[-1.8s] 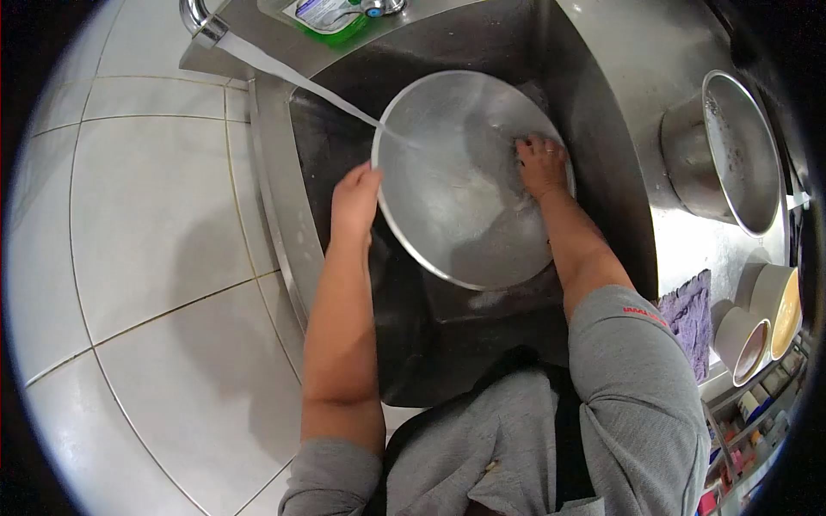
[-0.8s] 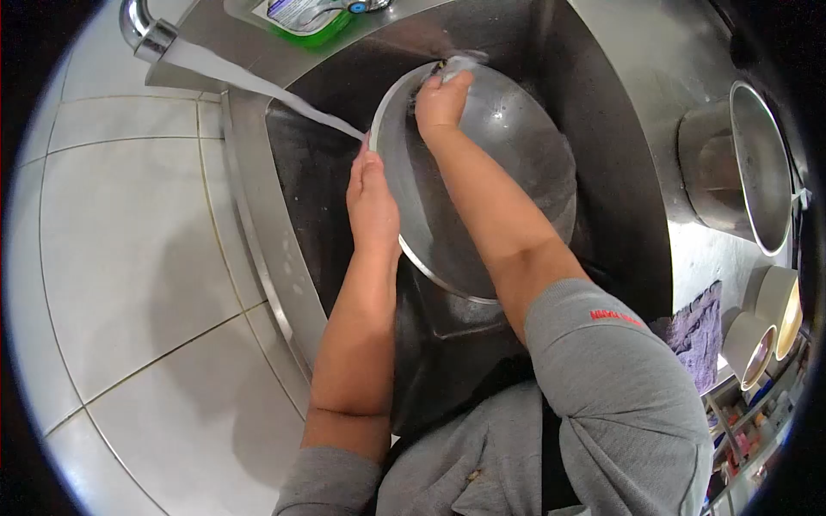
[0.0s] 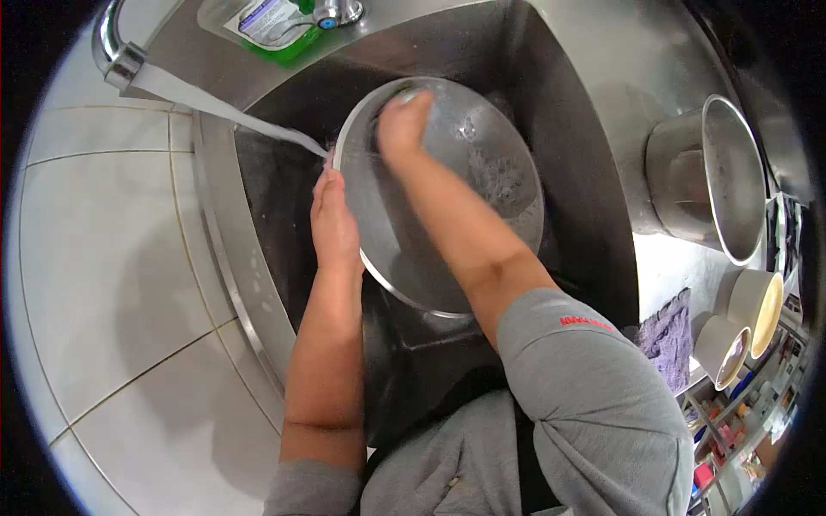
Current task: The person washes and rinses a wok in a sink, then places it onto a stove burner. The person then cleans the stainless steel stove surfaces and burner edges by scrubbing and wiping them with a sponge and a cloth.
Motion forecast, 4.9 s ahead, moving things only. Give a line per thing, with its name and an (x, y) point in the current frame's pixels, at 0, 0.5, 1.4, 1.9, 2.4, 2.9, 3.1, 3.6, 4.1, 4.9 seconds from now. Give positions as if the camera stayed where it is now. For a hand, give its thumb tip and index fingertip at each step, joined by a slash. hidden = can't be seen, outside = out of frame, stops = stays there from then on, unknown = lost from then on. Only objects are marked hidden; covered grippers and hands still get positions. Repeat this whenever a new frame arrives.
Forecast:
wok with black handle: (439, 196) (433, 199) (451, 219) (399, 264) (403, 221) (402, 220) (404, 215) (400, 219) (404, 220) (438, 210)
sponge with gray mesh scouring cloth: (405, 99) (502, 131) (495, 196) (425, 156) (430, 111) (345, 232) (338, 163) (336, 213) (340, 221) (377, 242)
left hand: (330, 170)/(338, 154) (358, 195)/(346, 148) (400, 122)/(389, 84) (310, 250)/(304, 187) (290, 220)/(311, 202) (288, 223)/(305, 201) (288, 222)/(303, 204) (286, 224)/(300, 200) (291, 229)/(301, 209) (307, 227)/(324, 206)
right hand: (394, 95)/(410, 91) (500, 134)/(503, 128) (495, 210)/(491, 187) (434, 166)/(433, 142) (423, 113)/(437, 100) (325, 241)/(315, 225) (324, 164)/(324, 152) (313, 214)/(308, 202) (313, 220)/(311, 210) (385, 257)/(372, 238)

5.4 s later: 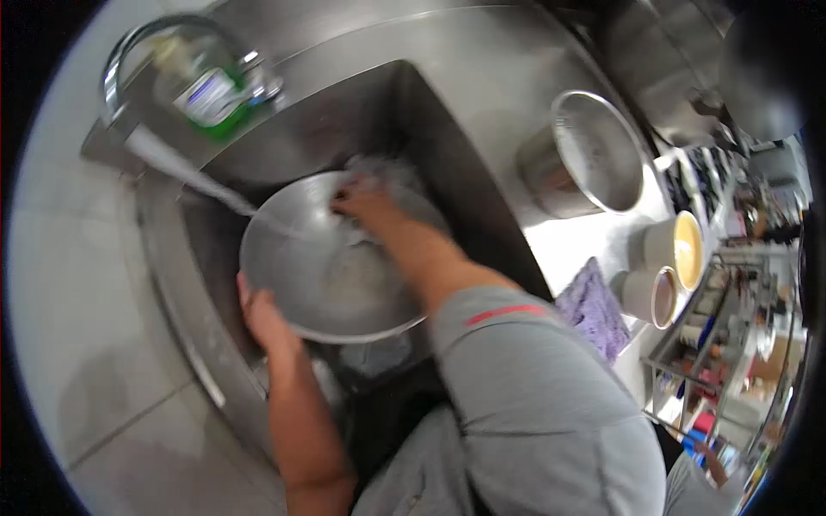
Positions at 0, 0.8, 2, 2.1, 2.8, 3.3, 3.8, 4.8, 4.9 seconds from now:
wok with black handle: (341, 258) (352, 274) (341, 325) (341, 325) (358, 291) (293, 287) (273, 275) (401, 270) (402, 272)
sponge with gray mesh scouring cloth: (346, 200) (363, 274) (587, 150) stops
left hand: (268, 287)/(249, 262) (282, 297)/(265, 288) (199, 240)/(171, 211) (194, 231)/(179, 202) (284, 254)/(277, 238) (256, 221)/(250, 211) (258, 228)/(255, 199) (394, 180)/(372, 170) (387, 183)/(369, 174)
right hand: (349, 210)/(335, 194) (365, 307)/(365, 285) (382, 115)/(371, 77) (269, 135)/(255, 91) (355, 272)/(352, 249) (289, 344)/(286, 320) (333, 208)/(333, 177) (395, 310)/(378, 291) (390, 331)/(368, 317)

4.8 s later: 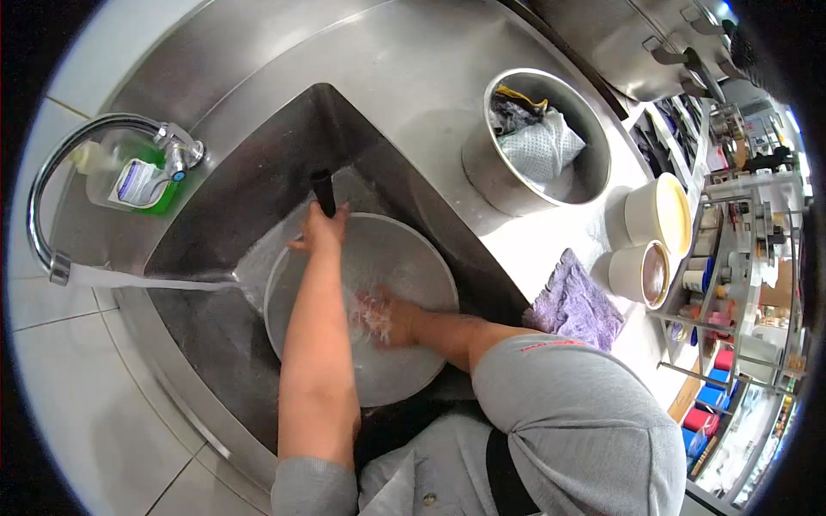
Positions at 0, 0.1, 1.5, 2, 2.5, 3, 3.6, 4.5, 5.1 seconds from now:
wok with black handle: (364, 307) (363, 310) hidden outside (262, 501) outside outside (255, 391) (253, 461)
small steel pot: (536, 144) (536, 144) (536, 144) (536, 144) (507, 155) (182, 410) (104, 287) (106, 279) (106, 279)
left hand: (346, 205)/(323, 199) (339, 210)/(319, 204) (157, 419)/(155, 393) (262, 404)/(267, 385) (192, 372)/(223, 360) (187, 386)/(210, 371) (176, 379)/(202, 359) (209, 375)/(216, 361) (221, 393)/(220, 372)
right hand: (378, 332)/(358, 317) (379, 352)/(355, 343) (402, 453)/(431, 396) (380, 319)/(377, 282) (511, 228)/(534, 223) (166, 514)/(175, 504) (103, 323)/(102, 305) (346, 253)/(332, 263) (242, 222)/(244, 220)

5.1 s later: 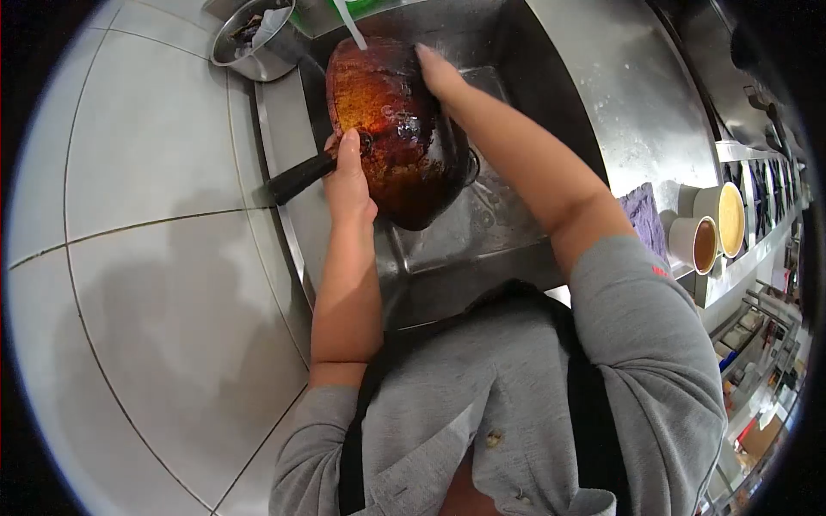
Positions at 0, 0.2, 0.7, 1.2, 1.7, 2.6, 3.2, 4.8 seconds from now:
wok with black handle: (398, 132) (410, 139) (522, 137) (488, 135) (434, 132) (437, 111) (437, 118) (488, 144)
left hand: (349, 128)/(352, 121) (379, 118)/(385, 111) (453, 51)/(433, 47) (397, 59)/(384, 63) (355, 85)/(348, 85) (374, 72)/(362, 80) (369, 82)/(358, 84) (192, 206)/(232, 140)
right hand: (421, 44)/(414, 50) (369, 39)/(374, 38) (562, 41)/(548, 62) (451, 180)/(461, 174) (359, 45)/(362, 64) (478, 118)/(489, 96) (453, 89)/(450, 65) unknown

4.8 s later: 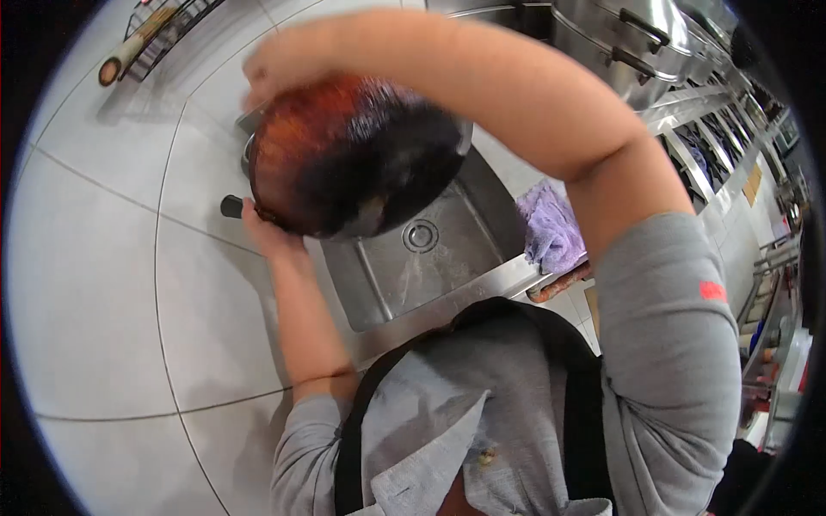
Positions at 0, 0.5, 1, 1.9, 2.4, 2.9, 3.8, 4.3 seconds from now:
wok with black handle: (357, 155) (353, 106) (342, 124) (296, 225) (304, 174) (298, 142) (305, 246) (308, 202)
purple cloth: (551, 228) (551, 228) (522, 216) (566, 109) (473, 134) (523, 197) (526, 77) (384, 140)
left hand: (247, 195)/(266, 177) (324, 193)/(338, 166) (372, 193)/(377, 180) (397, 243)/(396, 243) (377, 221)/(379, 217) (367, 205)/(374, 193) (393, 240)/(391, 246) (375, 219)/(380, 216)
right hand: (246, 104)/(266, 83) (522, 171)/(524, 165) (540, 233)/(537, 216) (534, 98)/(551, 90) (470, 148)/(466, 126) (526, 222)/(524, 191) (489, 61)/(511, 55) (385, 114)/(378, 115)

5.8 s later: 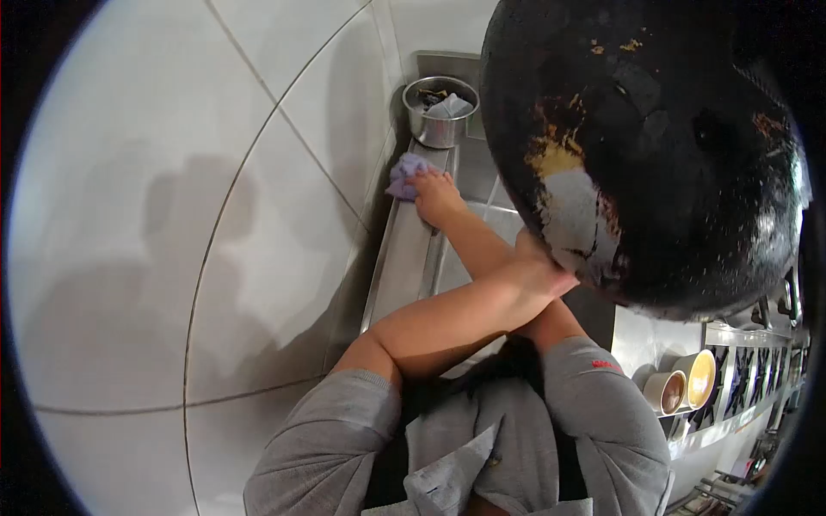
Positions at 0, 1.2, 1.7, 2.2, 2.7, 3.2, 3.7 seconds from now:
wok with black handle: (641, 148) (509, 149) (451, 82) (468, 81) (575, 107) (536, 108) (452, 122)
purple cloth: (409, 177) (620, 358) (626, 355) (617, 367) stops
crumpled white wipe: (681, 430) (681, 430) (681, 430) (678, 427) (698, 454) (675, 409) hidden
left hand: (550, 210)/(577, 204) (503, 258)/(518, 253) (481, 220)/(485, 212) (488, 228)/(490, 214) (550, 227)/(564, 212) (511, 223)/(529, 209) (477, 258)/(486, 247)
right hand: (422, 198)/(408, 180) (610, 391)/(632, 377) (626, 402)/(637, 396) (676, 432)/(682, 424) (695, 451)/(695, 454) (676, 414)/(686, 404) (664, 287)/(663, 285)

